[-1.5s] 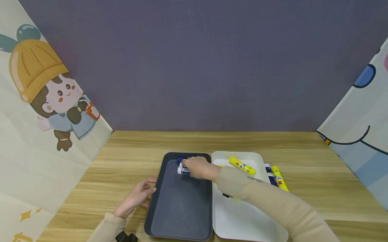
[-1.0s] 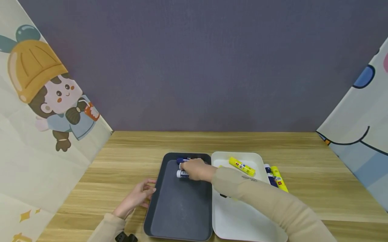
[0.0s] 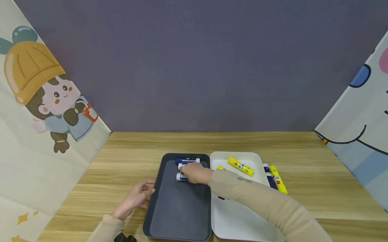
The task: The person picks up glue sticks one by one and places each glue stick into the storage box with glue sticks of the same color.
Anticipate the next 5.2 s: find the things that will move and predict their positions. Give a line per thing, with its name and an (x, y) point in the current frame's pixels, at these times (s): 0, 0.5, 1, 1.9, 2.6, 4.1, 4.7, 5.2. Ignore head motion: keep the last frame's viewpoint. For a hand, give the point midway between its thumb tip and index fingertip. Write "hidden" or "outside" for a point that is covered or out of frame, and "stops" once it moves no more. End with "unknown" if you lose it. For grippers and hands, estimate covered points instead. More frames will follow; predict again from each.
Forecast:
right hand: (187, 178) (189, 178) (192, 177) (210, 173) (237, 169) (280, 172) (281, 175) (283, 177)

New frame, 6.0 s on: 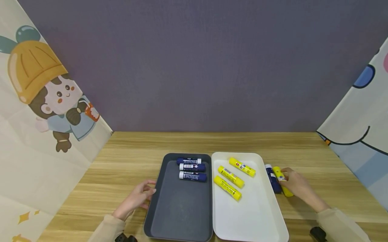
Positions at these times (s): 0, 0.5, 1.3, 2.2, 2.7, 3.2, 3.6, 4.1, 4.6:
yellow glue stick: (283, 182) (284, 180) (283, 177) (282, 176) (281, 174) (276, 172) (270, 171) (262, 175) (255, 180)
right hand: (286, 178) (288, 177) (287, 174) (286, 173) (285, 172) (279, 169) (272, 170) (263, 174) (255, 182)

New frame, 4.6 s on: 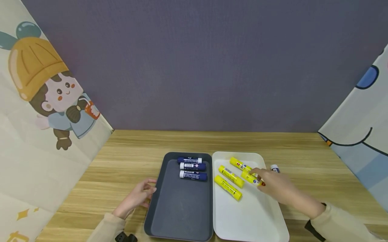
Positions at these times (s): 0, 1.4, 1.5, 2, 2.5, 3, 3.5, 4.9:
yellow glue stick: (256, 181) (247, 207) (247, 208) (248, 212) (248, 215) (248, 216) (252, 233) (252, 233)
right hand: (256, 182) (248, 210) (248, 212) (248, 216) (248, 218) (248, 217) (246, 210) (274, 173)

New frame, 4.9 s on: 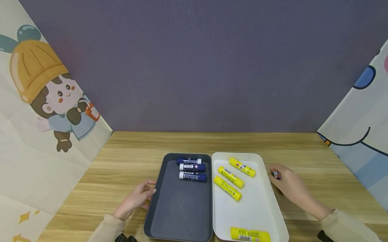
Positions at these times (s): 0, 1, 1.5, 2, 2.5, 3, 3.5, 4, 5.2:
blue glue stick with white end: (277, 177) (278, 179) (278, 179) (278, 179) (279, 179) (278, 179) (278, 176) (274, 168) (253, 161)
right hand: (273, 174) (281, 176) (282, 176) (282, 177) (282, 177) (283, 177) (282, 174) (277, 167) (255, 160)

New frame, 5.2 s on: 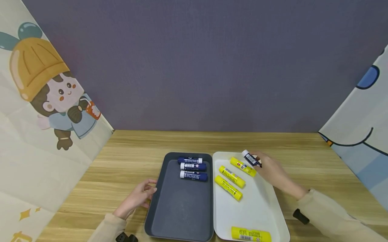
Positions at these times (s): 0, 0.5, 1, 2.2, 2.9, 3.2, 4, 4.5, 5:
blue glue stick with white end: (254, 161) (239, 160) (224, 160) (197, 171) (191, 182) (190, 185) stops
right hand: (256, 160) (241, 160) (225, 161) (198, 172) (192, 181) (191, 185) stops

